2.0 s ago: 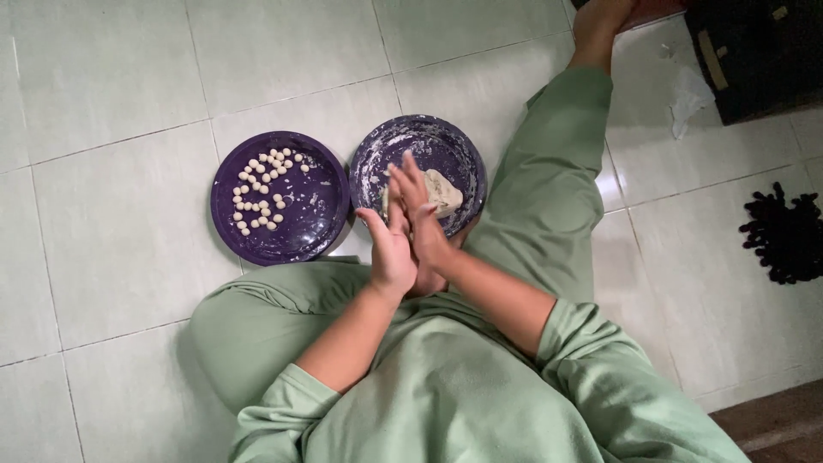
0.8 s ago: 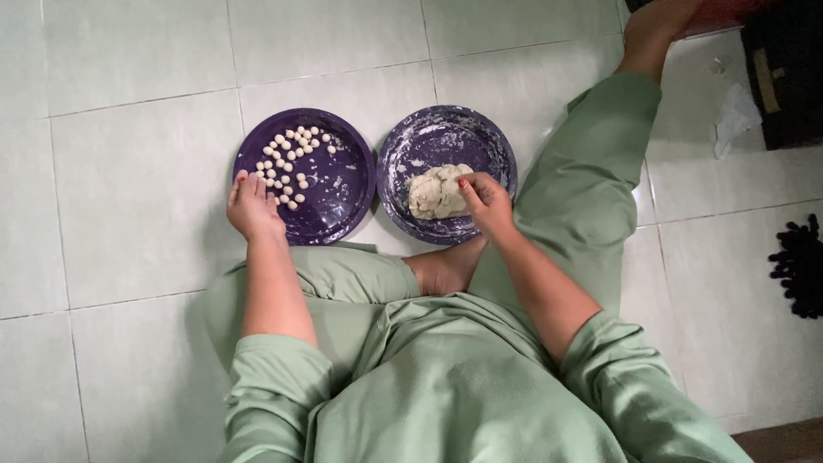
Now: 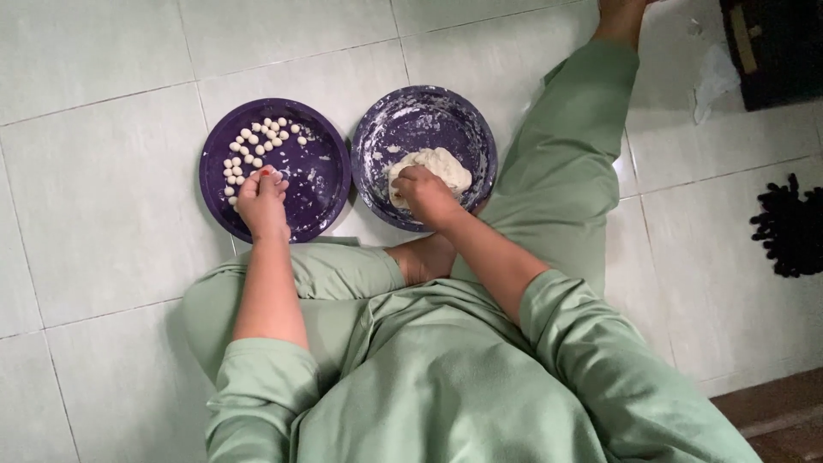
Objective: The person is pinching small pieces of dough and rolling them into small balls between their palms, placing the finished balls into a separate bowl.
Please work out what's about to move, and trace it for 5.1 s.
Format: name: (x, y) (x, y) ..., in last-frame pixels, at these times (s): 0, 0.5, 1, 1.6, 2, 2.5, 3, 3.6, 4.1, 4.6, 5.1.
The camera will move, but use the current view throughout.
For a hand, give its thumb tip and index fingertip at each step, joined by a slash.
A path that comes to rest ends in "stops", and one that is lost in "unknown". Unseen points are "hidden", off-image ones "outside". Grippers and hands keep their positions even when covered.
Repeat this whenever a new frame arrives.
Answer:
small dough ball: hidden (412, 174) (404, 208) (390, 227) (392, 230) hidden hidden hidden (429, 228) (425, 228) (422, 228)
left hand: (268, 175)/(269, 167) (274, 180)/(277, 172) (373, 162)/(401, 163) (349, 176)/(402, 169) (353, 182)/(397, 170) (367, 205)/(391, 178) (377, 206)/(394, 178) (392, 204)/(394, 172) (368, 203)/(388, 157) (367, 209)/(401, 166) (353, 201)/(394, 164)
right hand: (398, 191)/(395, 185) (413, 180)/(412, 175) (414, 219)/(408, 201) (396, 229)/(390, 230) (411, 204)/(398, 196) (421, 196)/(412, 155) (449, 192)/(428, 150) (467, 204)/(431, 147) (472, 197)/(429, 137) (461, 195)/(418, 140) (457, 203)/(407, 142)

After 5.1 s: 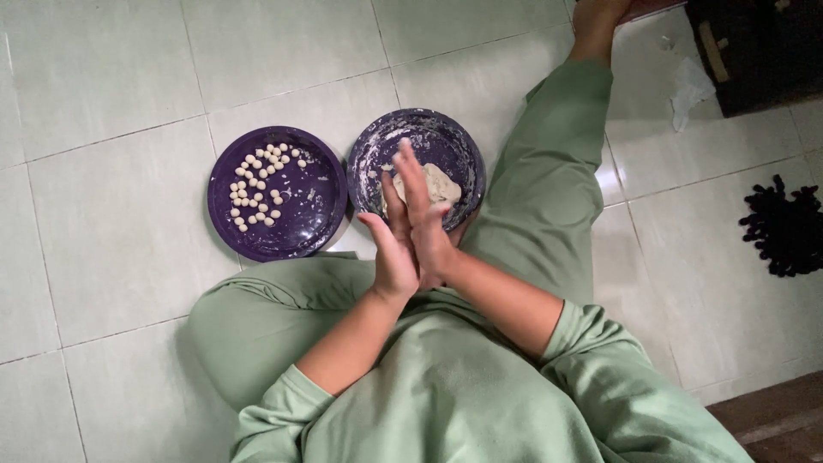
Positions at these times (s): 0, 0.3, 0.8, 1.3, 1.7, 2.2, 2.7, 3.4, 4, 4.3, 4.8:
left hand: (343, 215)/(383, 178) (342, 219)/(387, 185) (348, 217)/(379, 173) (341, 223)/(379, 187) (348, 210)/(384, 176) (353, 221)/(368, 180) (372, 223)/(390, 182) (354, 221)/(401, 186) (345, 215)/(393, 183) (345, 212)/(390, 181) (353, 210)/(401, 185)
right hand: (440, 212)/(391, 156) (436, 212)/(385, 168) (433, 227)/(370, 176) (434, 217)/(383, 168) (428, 224)/(372, 174) (445, 218)/(395, 164) (436, 216)/(374, 173) (445, 207)/(389, 148) (436, 219)/(380, 172) (431, 236)/(364, 189) (425, 216)/(371, 179)

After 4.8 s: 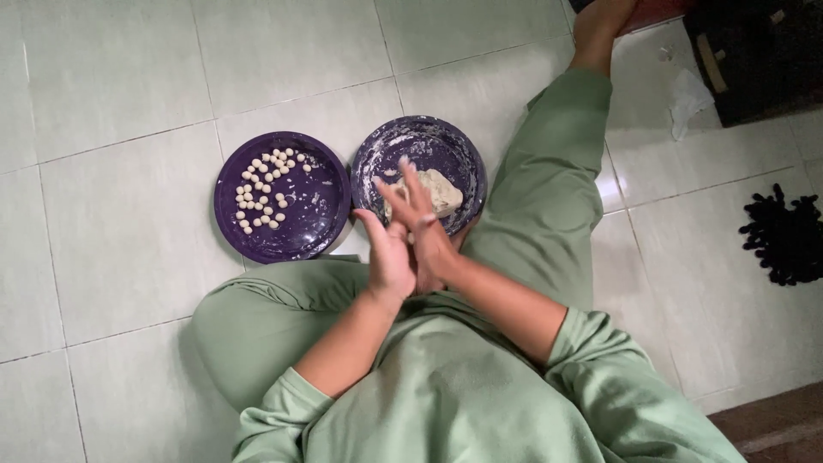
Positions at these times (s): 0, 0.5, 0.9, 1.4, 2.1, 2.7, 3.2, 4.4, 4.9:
small dough ball: (410, 238) (384, 239) (274, 204) (252, 193) hidden hidden hidden hidden hidden
left hand: (357, 211)/(404, 187) (377, 221)/(383, 220) (265, 194)/(270, 196) (241, 192)/(242, 190) (264, 197)/(258, 190) (316, 206)/(320, 205) (316, 206)/(321, 205) (417, 233)/(404, 207) (409, 224)/(407, 217)
right hand: (428, 217)/(375, 180) (414, 215)/(402, 189) (427, 210)/(421, 202) (429, 202)/(424, 201) (441, 187)/(438, 178) (392, 216)/(384, 206) (398, 208)/(394, 205) (413, 222)/(410, 215) (411, 237)/(409, 221)

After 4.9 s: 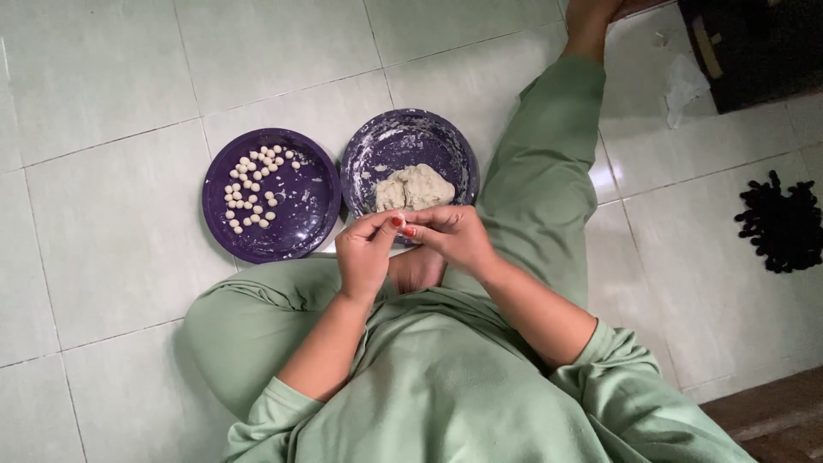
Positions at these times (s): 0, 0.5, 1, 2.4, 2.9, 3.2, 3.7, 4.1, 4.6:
small dough ball: (401, 221) (408, 224) (405, 217) (393, 238) hidden hidden hidden hidden hidden
left hand: (403, 220)/(400, 214) (404, 225)/(407, 208) (397, 214)/(402, 207) (363, 195)/(414, 187) (395, 252)/(380, 194) (375, 205)/(412, 184) (360, 213)/(396, 181) (361, 220)/(386, 179) (359, 228)/(384, 180)
right hand: (405, 234)/(403, 217) (414, 227)/(413, 220) (406, 236)/(408, 212) (394, 244)/(394, 238) (395, 228)/(364, 196) (419, 231)/(368, 177) (419, 269)/(358, 197) (442, 256)/(380, 178) (445, 253)/(392, 178)

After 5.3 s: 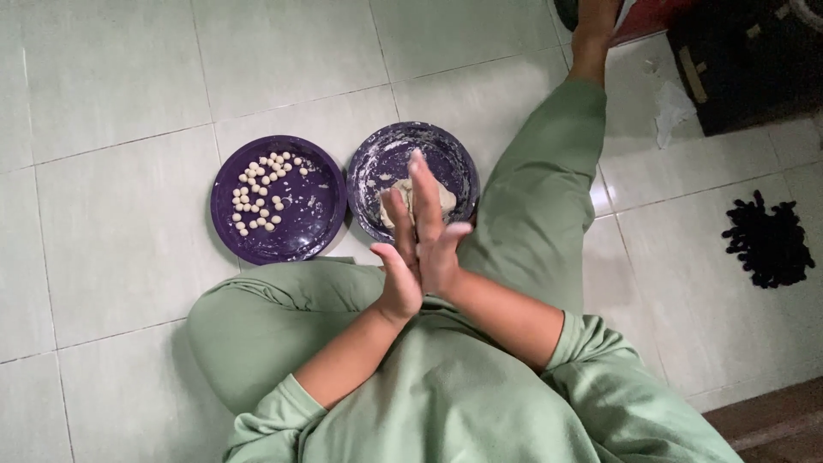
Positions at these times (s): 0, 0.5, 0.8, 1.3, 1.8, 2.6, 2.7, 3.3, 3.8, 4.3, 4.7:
left hand: (373, 246)/(394, 191) (362, 243)/(388, 186) (367, 240)/(393, 187) (368, 234)/(393, 187) (381, 223)/(397, 215) (212, 199)/(217, 195) (222, 195)/(227, 190) (261, 197)/(264, 193) (316, 196)/(318, 196) (389, 219)/(389, 209) (389, 217)/(391, 212)
right hand: (470, 229)/(416, 161) (471, 231)/(413, 167) (461, 238)/(402, 177) (447, 239)/(394, 183) (388, 245)/(371, 200) (437, 197)/(437, 178) (436, 199)/(436, 181) (393, 217)/(388, 211) (396, 208)/(392, 203) (405, 212)/(403, 211) (401, 220)/(397, 217)

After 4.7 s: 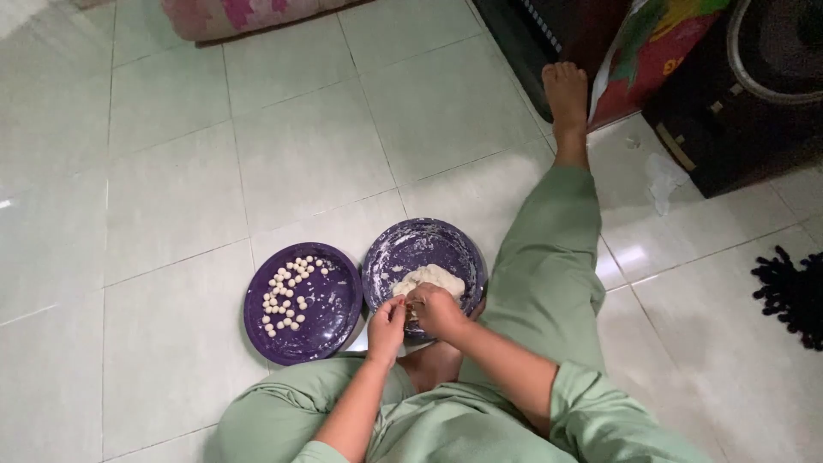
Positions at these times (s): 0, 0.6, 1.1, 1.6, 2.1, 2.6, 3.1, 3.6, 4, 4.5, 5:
small dough piece: (408, 304) (412, 308) (409, 313) (397, 322) hidden hidden hidden hidden hidden hidden hidden
left hand: (403, 302)/(405, 298) (407, 308)/(408, 304) (409, 317)/(401, 297) (374, 285)/(404, 281) (389, 292)/(410, 283) (359, 292)/(401, 298) (368, 295)/(399, 272) (358, 301)/(393, 274) (369, 298)/(404, 275) (368, 307)/(404, 282) (355, 309)/(388, 274)
right hand: (413, 305)/(410, 301) (413, 313)/(412, 303) (413, 325)/(411, 312) (399, 325)/(400, 315) (398, 319)/(378, 279) (373, 333)/(345, 292) (389, 314)/(354, 280) (412, 288)/(378, 260) (417, 293)/(374, 259) (432, 307)/(381, 266) (436, 318)/(383, 269)

